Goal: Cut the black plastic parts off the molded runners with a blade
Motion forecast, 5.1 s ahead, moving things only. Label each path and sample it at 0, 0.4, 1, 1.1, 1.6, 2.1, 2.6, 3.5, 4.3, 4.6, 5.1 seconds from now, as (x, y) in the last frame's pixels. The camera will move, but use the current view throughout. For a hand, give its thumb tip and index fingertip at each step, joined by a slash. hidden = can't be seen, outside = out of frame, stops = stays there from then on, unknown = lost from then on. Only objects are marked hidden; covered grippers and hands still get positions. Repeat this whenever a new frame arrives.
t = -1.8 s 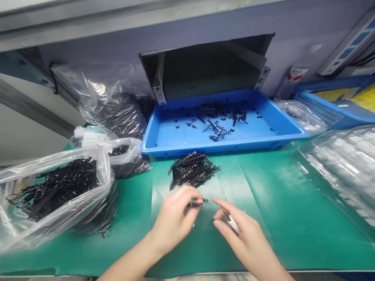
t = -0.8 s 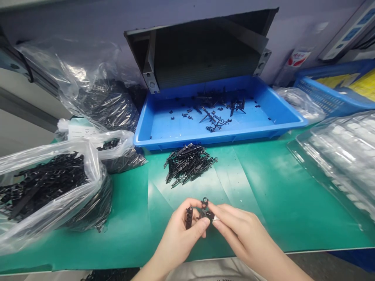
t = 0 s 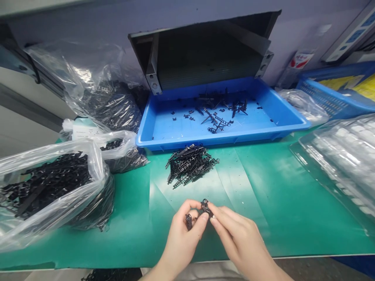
white-handled craft knife: (212, 217) (228, 219) (218, 220) (217, 221) (226, 227) (213, 218) (209, 223) (208, 221) (230, 216) (227, 215) (217, 223)
bunch of black plastic strips: (197, 215) (162, 179) (196, 228) (198, 230) (193, 230) (186, 217) (190, 219) (192, 218) (185, 210) (197, 228) (189, 220)
left hand: (207, 211)/(204, 214) (169, 177)/(167, 178) (195, 223)/(196, 218) (202, 230)/(205, 224) (207, 232)/(206, 236) (196, 213)/(196, 213) (200, 213)/(199, 213) (202, 214)/(199, 217) (199, 214)/(196, 219) (215, 238)/(209, 231) (201, 216)/(203, 215)
right hand: (216, 220)/(203, 206) (219, 216)/(211, 202) (200, 216)/(192, 210) (200, 216)/(193, 211) (206, 222)/(203, 234) (212, 217)/(199, 209) (210, 223)/(196, 209) (210, 221)/(197, 210) (211, 208)/(201, 198) (205, 209)/(210, 218) (217, 223)/(201, 212)

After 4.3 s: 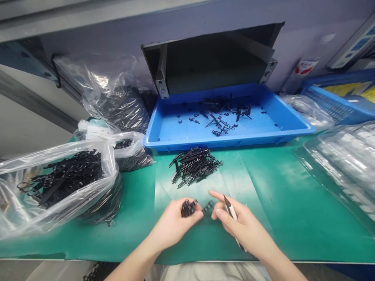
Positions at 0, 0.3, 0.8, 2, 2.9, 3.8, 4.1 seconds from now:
white-handled craft knife: (233, 216) (230, 215) (220, 222) (224, 221) (229, 232) (233, 224) (220, 233)
bunch of black plastic strips: (189, 208) (200, 226) (193, 219) (179, 193) (189, 222) (200, 232) (196, 224)
left hand: (203, 213)/(200, 218) (218, 237)/(212, 230) (205, 216)/(206, 215) (187, 189)/(187, 188) (209, 225)/(204, 227) (215, 238)/(210, 234) (212, 228)/(210, 222)
right hand: (215, 207)/(205, 198) (209, 208)/(213, 217) (220, 223)/(205, 211) (222, 223)/(212, 207) (204, 229)/(200, 232) (215, 221)/(211, 225) (220, 234)/(205, 219)

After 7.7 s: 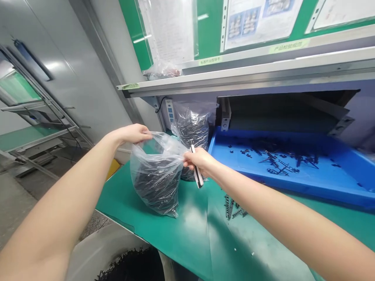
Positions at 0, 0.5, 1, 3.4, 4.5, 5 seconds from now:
white-handled craft knife: (197, 168) (258, 185) (319, 234) outside outside (345, 249)
large open clear bag of black parts: (157, 175) (161, 173) (194, 179) stops
loose heap of black molded parts and runners: (284, 156) (284, 156) (284, 156) (305, 183) (328, 175) (328, 175)
left hand: (154, 138)/(148, 142) (177, 164)/(169, 150) (241, 200)/(237, 183) (310, 157)/(308, 156) unknown
right hand: (176, 152)/(175, 153) (233, 169)/(233, 172) (287, 203)/(282, 200) (364, 181)/(372, 184) (362, 177)/(351, 179) (303, 220)/(311, 227)

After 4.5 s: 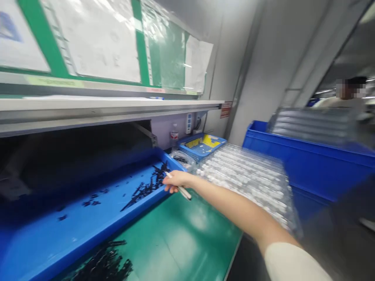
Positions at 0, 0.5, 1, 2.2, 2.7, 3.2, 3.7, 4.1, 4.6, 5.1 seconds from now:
white-handled craft knife: (179, 187) (166, 244) outside outside outside outside outside outside outside outside
right hand: (154, 182)/(154, 184) (140, 250)/(143, 255) outside outside outside outside outside outside outside outside

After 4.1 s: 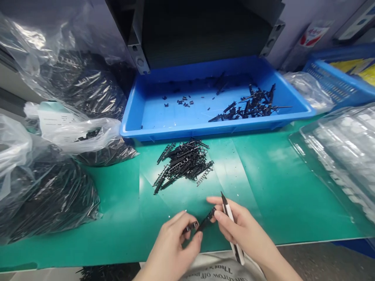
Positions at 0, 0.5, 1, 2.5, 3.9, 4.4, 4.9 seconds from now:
white-handled craft knife: (233, 229) (219, 222) (214, 227) (243, 228) (218, 224) (218, 184) (238, 175)
bunch of black plastic strips: (192, 227) (196, 217) (197, 220) (198, 222) (199, 216) (175, 198) (166, 200)
left hand: (196, 230)/(198, 234) (209, 223)/(205, 219) (209, 224)/(206, 221) (212, 219)/(204, 230) (211, 214)/(209, 216) (187, 197)/(186, 196) (181, 190)/(185, 190)
right hand: (210, 209)/(205, 205) (219, 223)/(203, 204) (216, 229)/(201, 212) (220, 208)/(219, 213) (221, 225)/(207, 209) (208, 179)/(205, 167) (221, 174)/(217, 174)

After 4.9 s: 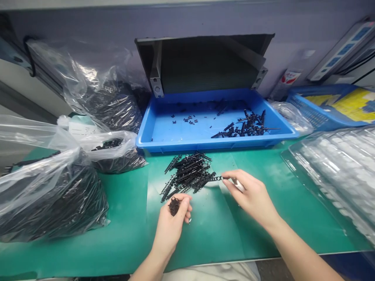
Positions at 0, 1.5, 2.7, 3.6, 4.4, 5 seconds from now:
white-handled craft knife: (238, 184) (209, 215) (223, 200) (215, 219) (218, 177) (227, 204)
bunch of black plastic strips: (174, 206) (190, 214) (192, 212) (195, 214) (185, 215) (195, 213)
left hand: (188, 197)/(190, 199) (204, 209)/(200, 215) (208, 213)/(203, 210) (208, 213)/(205, 221) (198, 210)/(193, 222) (214, 218)/(205, 218)
right hand: (224, 183)/(220, 183) (212, 216)/(201, 207) (214, 201)/(208, 197) (214, 219)/(203, 207) (209, 177)/(206, 173) (214, 204)/(211, 208)

